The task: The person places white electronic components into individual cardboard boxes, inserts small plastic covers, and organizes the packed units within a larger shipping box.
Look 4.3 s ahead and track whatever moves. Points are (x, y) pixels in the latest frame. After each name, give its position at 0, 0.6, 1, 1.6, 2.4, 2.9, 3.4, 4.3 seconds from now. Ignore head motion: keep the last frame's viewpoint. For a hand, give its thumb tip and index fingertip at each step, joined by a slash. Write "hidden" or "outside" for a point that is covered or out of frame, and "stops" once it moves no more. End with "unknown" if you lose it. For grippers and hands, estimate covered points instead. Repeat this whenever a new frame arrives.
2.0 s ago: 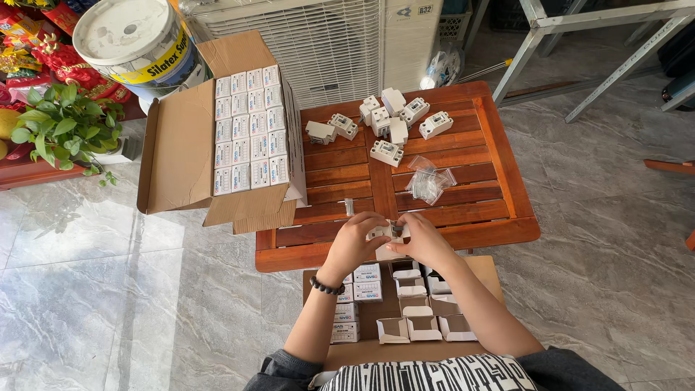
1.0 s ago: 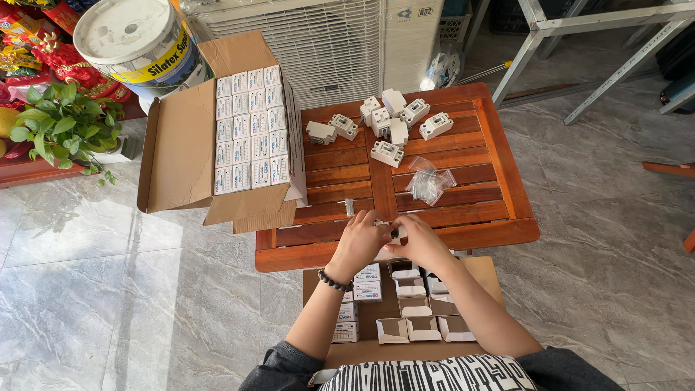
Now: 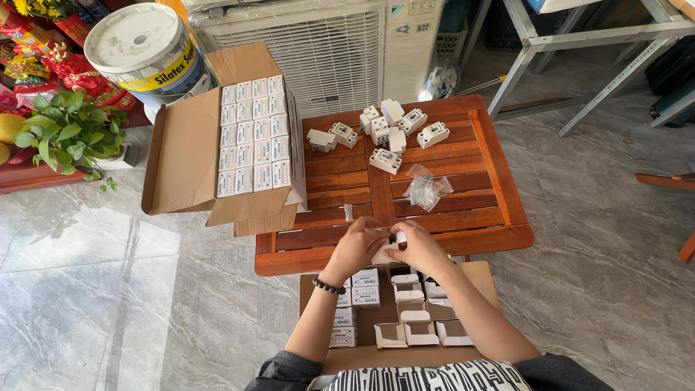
small white cardboard box: (388, 249) (387, 242) (389, 234) stops
left hand: (384, 240)/(388, 236) (364, 230)/(364, 210) (364, 224)/(370, 209) (370, 229)/(376, 211) (354, 219)/(350, 207) (356, 221)/(353, 209) (353, 219)/(353, 210) (360, 218)/(363, 210)
right hand: (386, 254)/(393, 232) (389, 249)/(395, 227) (393, 237)/(399, 218) (392, 244)/(400, 220) (419, 230)/(413, 218) (418, 203)/(429, 196) (428, 201)/(433, 188) (416, 212)/(420, 193)

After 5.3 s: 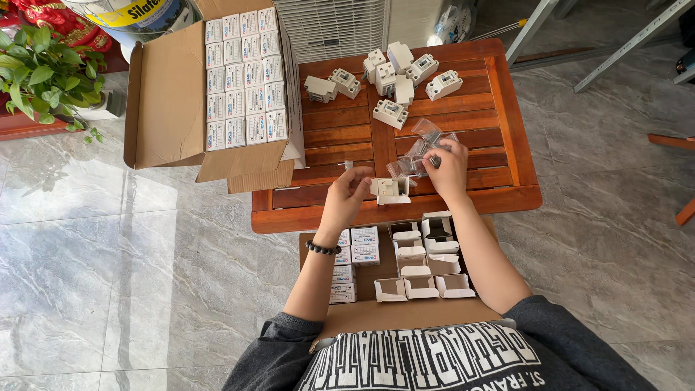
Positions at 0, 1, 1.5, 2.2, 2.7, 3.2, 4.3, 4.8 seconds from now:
small clear bag of screws: (432, 161) (393, 169) (397, 171) (394, 175) stops
left hand: (368, 179)/(371, 171) (380, 178)/(382, 177) (385, 192)/(387, 174) (391, 196)/(395, 186) (383, 185)/(385, 179) (380, 180)/(379, 179) (378, 185)/(378, 181) (366, 175)/(365, 178)
right hand: (424, 161)/(428, 157) (393, 171)/(390, 151) (399, 168)/(395, 167) (399, 172)/(394, 170) (395, 173)/(389, 172) (397, 168)/(387, 174) (396, 176)/(387, 172) (401, 174)/(398, 168)

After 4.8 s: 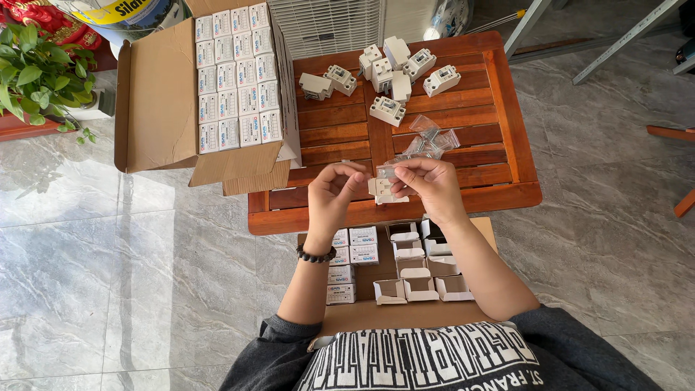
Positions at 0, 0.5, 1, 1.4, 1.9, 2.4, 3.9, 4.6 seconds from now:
small clear bag of screws: (387, 172) (383, 181) (391, 157) (402, 178) (403, 183) (399, 181) hidden hidden
left hand: (362, 172)/(360, 175) (379, 186)/(381, 178) (383, 153)/(377, 149) (396, 178)/(398, 173) (401, 184)/(403, 181) (399, 185)/(396, 173) (385, 210)/(372, 179) (372, 176)/(374, 176)
right hand: (397, 170)/(395, 164) (392, 179)/(386, 175) (392, 179)/(387, 173) (401, 204)/(407, 173) (400, 207)/(407, 177) (401, 206)/(407, 173) (382, 219)/(382, 176) (392, 178)/(388, 168)

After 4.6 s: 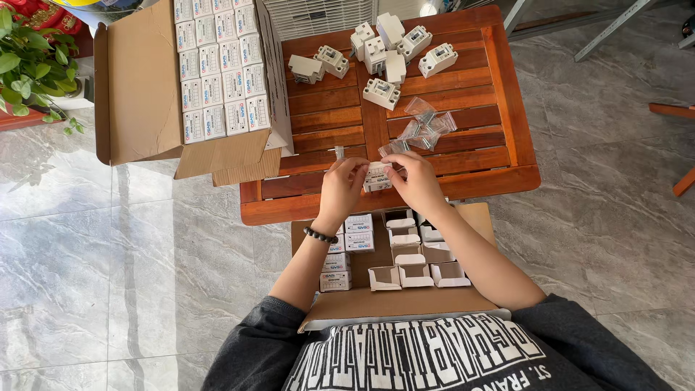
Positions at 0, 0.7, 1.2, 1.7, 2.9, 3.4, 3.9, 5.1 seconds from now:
small white cardboard box: (377, 177) (378, 177) (378, 178) (363, 220) (366, 265) stops
small white cardboard box: (384, 278) (384, 278) (384, 278) (384, 278) (392, 294) (381, 287) (357, 224) (360, 202)
small clear bag of screws: (397, 171) (397, 171) (397, 171) (397, 171) (397, 171) (397, 171) (394, 174) (376, 171)
left hand: (366, 166)/(368, 165) (368, 165)/(367, 168) (388, 187)/(378, 164) (359, 234)/(359, 216) (360, 272)/(368, 261) (380, 307)/(386, 261) (355, 232)/(358, 216) (357, 208)/(356, 194)
right hand: (387, 167)/(382, 157) (383, 165)/(381, 161) (382, 163)/(384, 160) (382, 228)/(378, 207) (401, 311)/(410, 315) (397, 301)/(403, 297) (400, 202)/(394, 184) (373, 170)/(382, 146)

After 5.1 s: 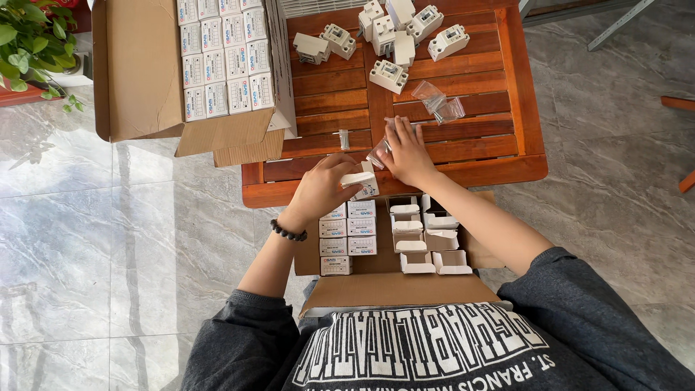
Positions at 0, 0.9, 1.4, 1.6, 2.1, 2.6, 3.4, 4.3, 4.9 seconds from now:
small white cardboard box: (362, 182) (360, 184) (362, 161) (369, 154) (376, 158) (379, 180) (379, 183) (380, 181) (370, 190)
bunch of clear screw bags: (439, 103) (439, 103) (439, 103) (439, 103) (439, 103) (439, 103) (439, 104) (429, 107) (427, 114)
small clear bag of screws: (379, 154) (376, 160) (382, 142) (396, 128) (390, 133) (386, 135) (374, 139) (374, 139) (358, 128)
left hand: (358, 188)/(358, 174) (357, 189)/(355, 176) (360, 166)/(358, 152) (365, 159)/(364, 145) (366, 173)/(375, 164) (374, 204)/(384, 186) (375, 207)/(383, 194) (376, 207)/(382, 194) (361, 213)/(368, 203)
right hand: (376, 151)/(385, 128) (385, 179)/(374, 158) (391, 146)/(384, 146) (402, 133)/(399, 130) (403, 132)/(391, 128) (393, 142)/(387, 128) (400, 130)/(396, 110) (397, 132)/(411, 99) (358, 154)/(340, 142)

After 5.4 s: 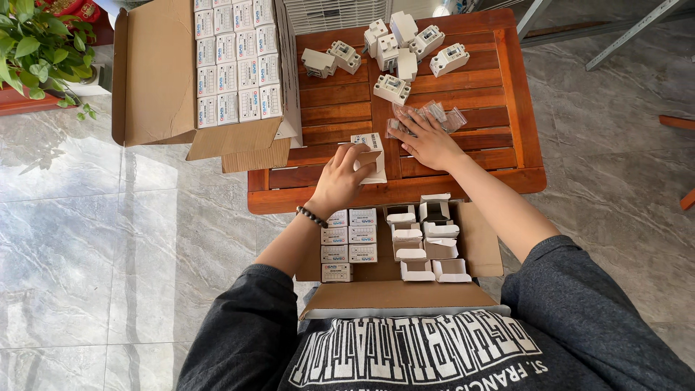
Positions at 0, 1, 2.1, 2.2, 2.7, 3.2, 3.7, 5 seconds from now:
white circuit breaker: (392, 90) (392, 90) (396, 87) (395, 87) (392, 89) (393, 145) (394, 155) (388, 165)
left hand: (362, 178)/(370, 168) (371, 187)/(377, 179) (380, 103)/(390, 72) (384, 99)/(386, 69) (390, 103)/(386, 78) (389, 168)/(371, 133) (388, 175)/(372, 142) (382, 183)/(364, 156)
right hand: (401, 145)/(389, 130) (442, 167)/(434, 159) (416, 191)/(414, 178) (416, 191)/(413, 178) (416, 182)/(415, 167) (405, 166)/(416, 122) (404, 175)/(415, 133) (399, 179)/(411, 135)

